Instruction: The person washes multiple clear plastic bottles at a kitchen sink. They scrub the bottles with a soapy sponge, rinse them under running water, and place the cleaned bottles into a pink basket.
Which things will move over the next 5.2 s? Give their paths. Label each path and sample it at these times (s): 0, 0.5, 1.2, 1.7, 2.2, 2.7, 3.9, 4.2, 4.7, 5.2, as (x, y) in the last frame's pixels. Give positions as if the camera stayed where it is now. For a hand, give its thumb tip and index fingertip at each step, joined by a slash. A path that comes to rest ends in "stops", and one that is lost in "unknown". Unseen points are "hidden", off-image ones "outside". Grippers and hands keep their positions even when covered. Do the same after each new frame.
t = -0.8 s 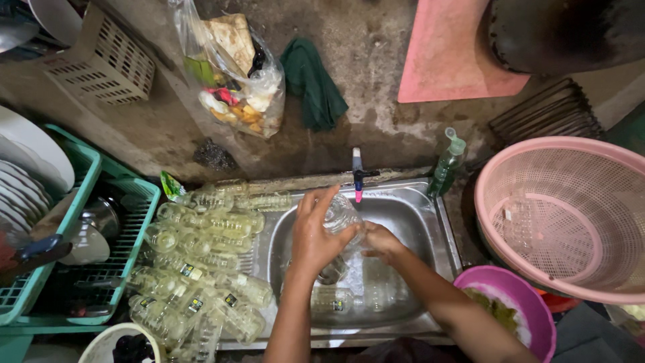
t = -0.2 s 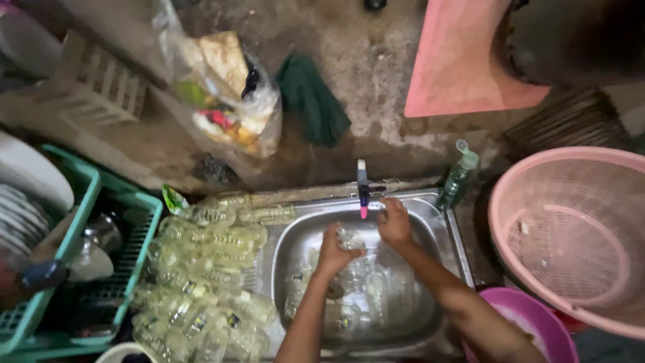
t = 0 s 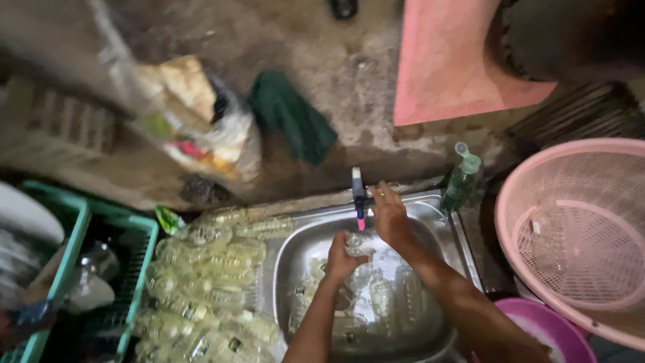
clear plastic bottle: (358, 245) (355, 244) (358, 244) (360, 246) (424, 234) (531, 251) (565, 261) stops
clear plastic bottle: (382, 300) (382, 300) (382, 300) (382, 300) (382, 300) (382, 300) (382, 300) (373, 300) (348, 266) (358, 261)
left hand: (369, 258)/(349, 234) (374, 244)/(360, 221) (372, 258)/(336, 223) (368, 263)/(346, 221) (424, 287)/(398, 237) (492, 294)/(491, 262) (334, 339)/(333, 336) (331, 339)/(331, 339) (364, 279)/(348, 269) (371, 280)/(348, 263)
right hand: (375, 209)/(375, 192) (367, 213)/(369, 211) (367, 246)/(361, 223) (361, 268)/(359, 229) (444, 253)/(471, 217) (535, 266)/(578, 247) (365, 322)/(377, 287) (366, 322)/(391, 285) (352, 300)/(368, 266) (373, 217)/(374, 193)

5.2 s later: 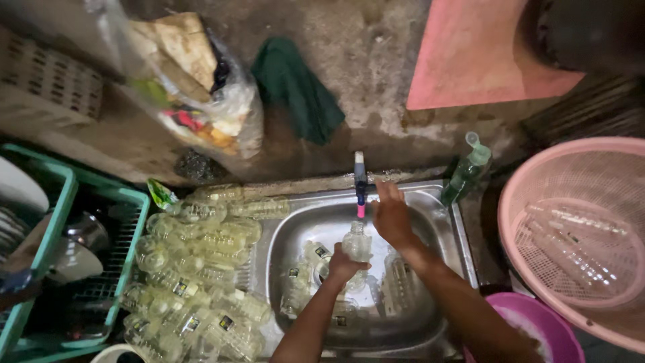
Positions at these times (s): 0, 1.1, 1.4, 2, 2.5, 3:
clear plastic bottle: (357, 247) (359, 240) (366, 253) (350, 226) (366, 231) (362, 243)
black tap handle: (373, 187) (370, 201) stops
left hand: (369, 267)/(347, 248) (372, 259)/(352, 241) (356, 238)/(355, 245) (341, 213)/(357, 219) (348, 213)/(361, 222) (365, 246)/(358, 238)
right hand: (376, 204)/(378, 180) (370, 223)/(374, 221) (360, 244)/(371, 232) (348, 225)/(364, 216) (365, 260)/(381, 228) (367, 271)/(373, 243)

